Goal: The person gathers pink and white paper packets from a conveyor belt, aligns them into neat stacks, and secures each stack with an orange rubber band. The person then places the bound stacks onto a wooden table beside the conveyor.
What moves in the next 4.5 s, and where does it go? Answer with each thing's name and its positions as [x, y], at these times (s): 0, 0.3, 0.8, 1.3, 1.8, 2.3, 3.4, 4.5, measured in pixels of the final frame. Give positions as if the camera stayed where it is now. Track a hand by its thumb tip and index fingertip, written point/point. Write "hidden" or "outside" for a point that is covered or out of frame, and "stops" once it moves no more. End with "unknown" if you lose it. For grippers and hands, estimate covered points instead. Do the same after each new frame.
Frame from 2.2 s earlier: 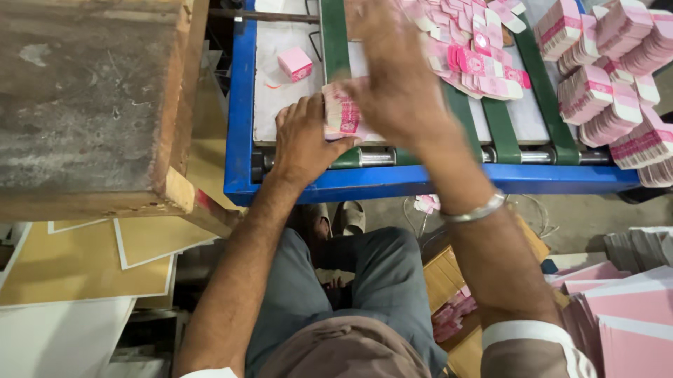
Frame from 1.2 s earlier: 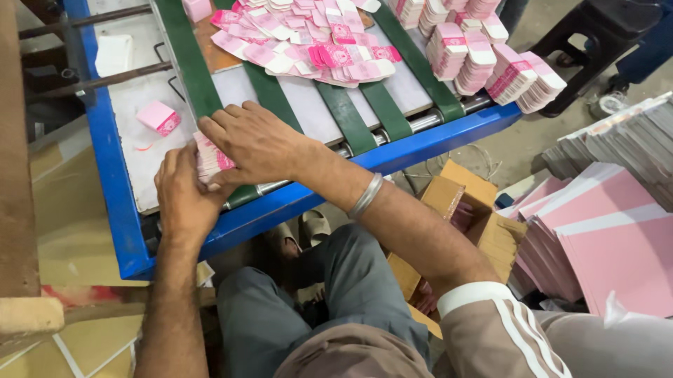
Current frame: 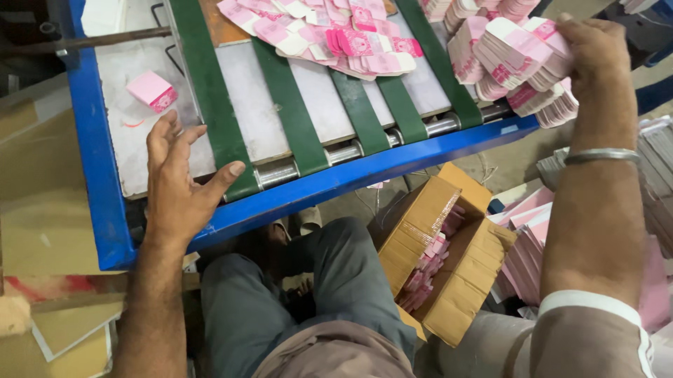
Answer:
bound stack of pink and white packets: [547, 55] [542, 54] [511, 44] [522, 49] [550, 48] stops
stack of pink and white packets: hidden hidden hidden hidden hidden [349, 56] [380, 27] [291, 122]
left hand: [243, 167]/[204, 129] [244, 170]/[206, 133] [244, 169]/[207, 134] [245, 169]/[209, 135] [250, 164]/[220, 128] [313, 108]/[296, 55] [335, 114]/[316, 60] [288, 144]/[277, 92]
right hand: [567, 18]/[558, 26] [564, 18]/[557, 25] [501, 76]/[522, 38] [542, 55]/[547, 28] [492, 93]/[507, 71] [381, 93]/[369, 45] [400, 49]/[397, 31] [314, 132]/[305, 106]

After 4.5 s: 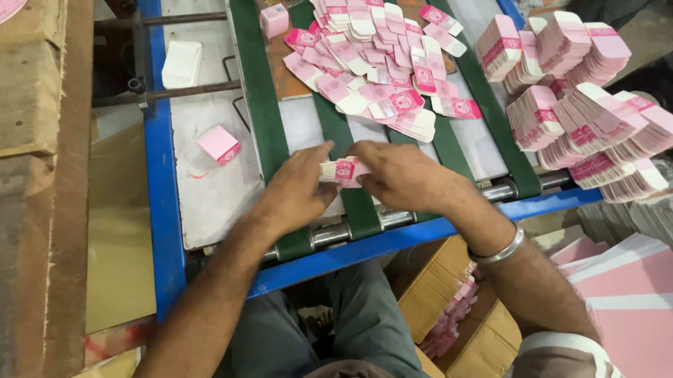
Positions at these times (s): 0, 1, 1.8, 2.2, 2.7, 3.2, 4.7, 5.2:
stack of pink and white packets: [343, 171] [354, 176] [352, 172] [353, 172] [351, 170] [350, 173] [366, 168] [368, 170]
left hand: [335, 190]/[331, 138] [344, 188]/[339, 174] [345, 186]/[338, 172] [344, 186]/[340, 171] [343, 185]/[337, 172] [345, 189]/[335, 172] [351, 188]/[337, 166] [354, 190]/[345, 161]
right hand: [365, 183]/[360, 158] [429, 134]/[434, 110] [441, 116]/[447, 106] [407, 80]/[427, 69] [472, 69]/[468, 57] [445, 124]/[442, 105] [416, 112]/[404, 97] [405, 115]/[398, 107]

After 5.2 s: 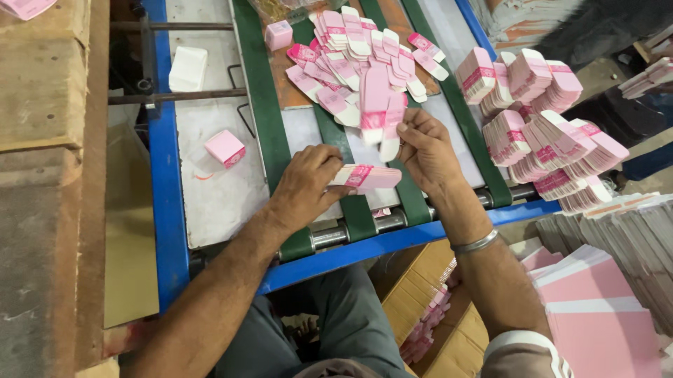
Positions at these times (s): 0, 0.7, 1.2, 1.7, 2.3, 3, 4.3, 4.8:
stack of pink and white packets: [365, 176] [358, 156] [349, 175] [351, 182] [349, 184] [360, 187] [359, 186] [354, 189]
left hand: [350, 195]/[342, 167] [350, 178]/[336, 159] [340, 193]/[325, 147] [337, 202]/[321, 157] [343, 205]/[338, 179] [342, 209]/[331, 191] [340, 207]/[332, 186] [337, 209]/[328, 190]
right hand: [399, 125]/[393, 118] [352, 188]/[344, 164] [359, 188]/[363, 175] [360, 193]/[367, 171] [359, 196]/[367, 183] [314, 40]/[345, 20] unknown

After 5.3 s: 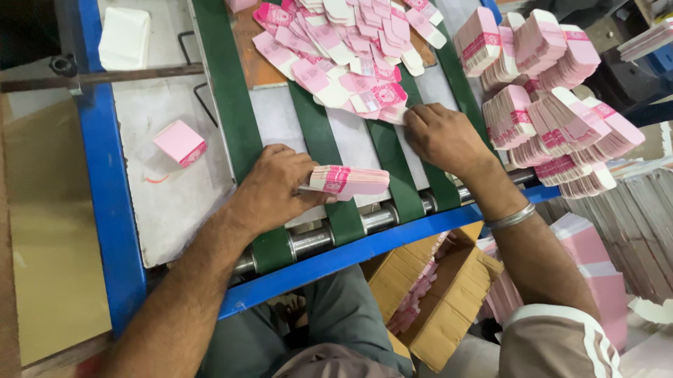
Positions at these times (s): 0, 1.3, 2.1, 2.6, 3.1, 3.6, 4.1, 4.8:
stack of pink and white packets: [348, 181] [343, 168] [354, 183] [359, 184] [360, 181] [366, 173] [355, 163] [334, 181]
left hand: [330, 203]/[323, 179] [326, 187]/[314, 151] [333, 195]/[326, 142] [329, 196]/[328, 175] [334, 194]/[326, 175] [339, 188]/[327, 167] [330, 189]/[321, 159] [322, 207]/[315, 183]
right hand: [409, 133]/[410, 120] [406, 149]/[398, 146] [394, 195]/[372, 174] [388, 111]/[388, 82] [424, 87]/[422, 80] [382, 132]/[383, 129] [380, 197]/[361, 152] [393, 117]/[404, 90]

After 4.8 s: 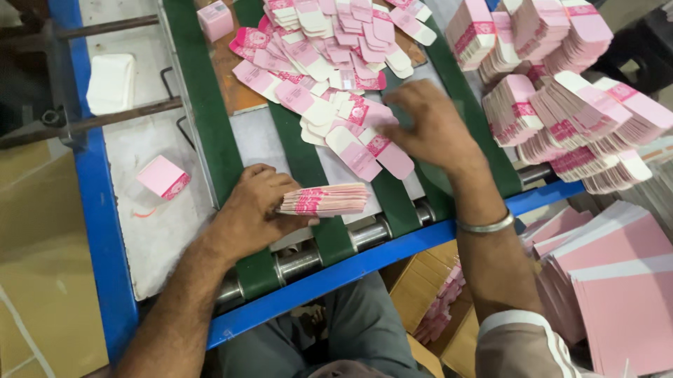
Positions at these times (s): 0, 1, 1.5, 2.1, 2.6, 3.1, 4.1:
stack of pink and white packets: [323, 200] [332, 215] [334, 213] [339, 208] [307, 42] [313, 47] [342, 145]
left hand: [312, 227]/[303, 203] [322, 241]/[314, 217] [323, 239]/[314, 214] [320, 231]/[326, 200] [319, 74]/[320, 63] [320, 81]/[320, 67] [336, 190]/[324, 169]
right hand: [379, 128]/[387, 100] [340, 163]/[344, 131] [355, 147]/[373, 103] [360, 140]/[376, 106] [361, 142]/[376, 119] [412, 142]/[414, 130] [367, 195]/[351, 168]

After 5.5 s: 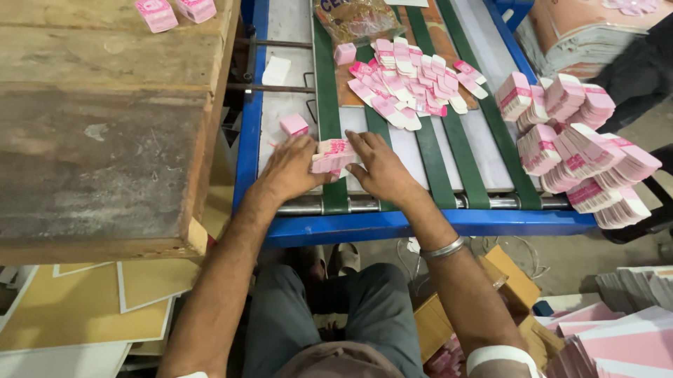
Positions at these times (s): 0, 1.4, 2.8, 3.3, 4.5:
stack of pink and white packets: [335, 156] [342, 163] [351, 180] stops
small bunch of loose pink packets: hidden hidden [447, 86] [438, 70] [481, 73]
left hand: [334, 178]/[321, 146] [345, 185]/[332, 159] [345, 193]/[339, 166] stops
right hand: [350, 169]/[347, 132] [358, 173]/[357, 147] [422, 82]/[446, 71] [434, 75]/[440, 73] [495, 66]/[491, 60]

